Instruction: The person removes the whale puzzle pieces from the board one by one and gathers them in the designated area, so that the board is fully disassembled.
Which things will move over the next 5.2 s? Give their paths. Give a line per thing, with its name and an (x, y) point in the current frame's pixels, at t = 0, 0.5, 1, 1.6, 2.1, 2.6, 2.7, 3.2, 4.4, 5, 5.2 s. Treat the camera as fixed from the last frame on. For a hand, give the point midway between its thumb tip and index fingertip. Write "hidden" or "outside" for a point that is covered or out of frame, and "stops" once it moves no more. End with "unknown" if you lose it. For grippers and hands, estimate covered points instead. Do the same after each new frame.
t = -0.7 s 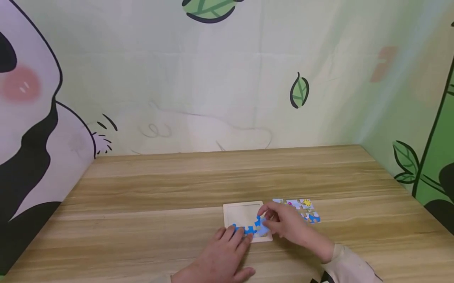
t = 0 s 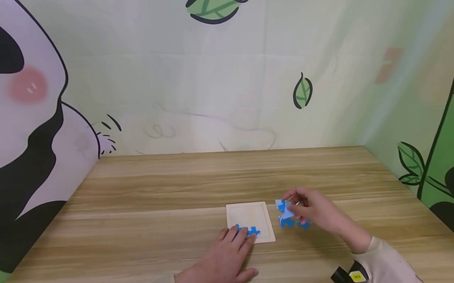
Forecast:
blue and lavender corner puzzle piece: (285, 210) (300, 210) (310, 214) (321, 226) (325, 231) stops
right hand: (279, 199) (290, 199) (298, 202) (307, 213) (311, 218) (312, 220) (312, 220) (307, 215) (256, 214) (250, 221) (250, 223)

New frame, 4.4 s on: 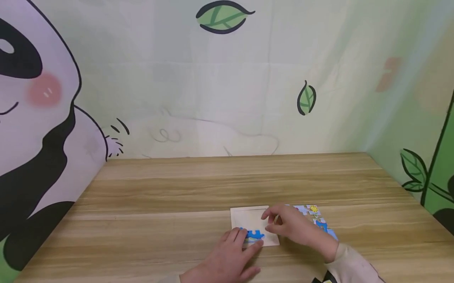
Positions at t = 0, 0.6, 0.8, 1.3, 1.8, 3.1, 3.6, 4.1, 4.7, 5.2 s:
blue edge puzzle piece with side tabs: (254, 237) (254, 237) (253, 236) (254, 236) (253, 235) (284, 215) (300, 218) (310, 230) (312, 239) (313, 237)
right hand: (260, 217) (254, 224) (254, 226) (254, 227) (253, 225) (280, 204) (292, 207) (302, 218) (304, 225) (303, 225)

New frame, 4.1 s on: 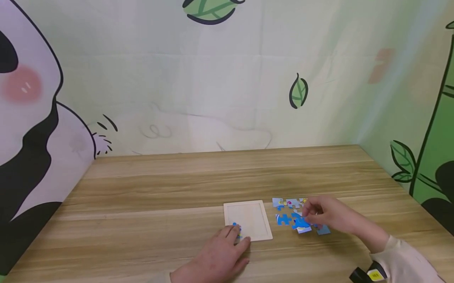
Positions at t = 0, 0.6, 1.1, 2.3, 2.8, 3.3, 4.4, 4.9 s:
blue edge puzzle piece with side tabs: (302, 225) (304, 233) (305, 232) (300, 235) stops
left hand: (244, 240) (245, 241) (245, 241) (241, 239) (235, 229) (231, 225) stops
right hand: (295, 212) (296, 219) (296, 219) (274, 212) (262, 211) (248, 213) (233, 220) (234, 216)

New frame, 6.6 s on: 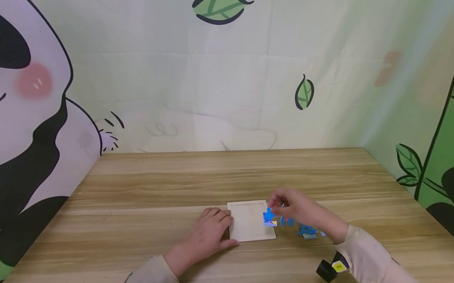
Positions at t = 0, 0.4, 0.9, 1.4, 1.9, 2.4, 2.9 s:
blue corner puzzle piece with yellow spot: (270, 218) (278, 223) (286, 230) (290, 234) (290, 235) (290, 236) hidden
right hand: (264, 205) (271, 209) (278, 215) (282, 219) stops

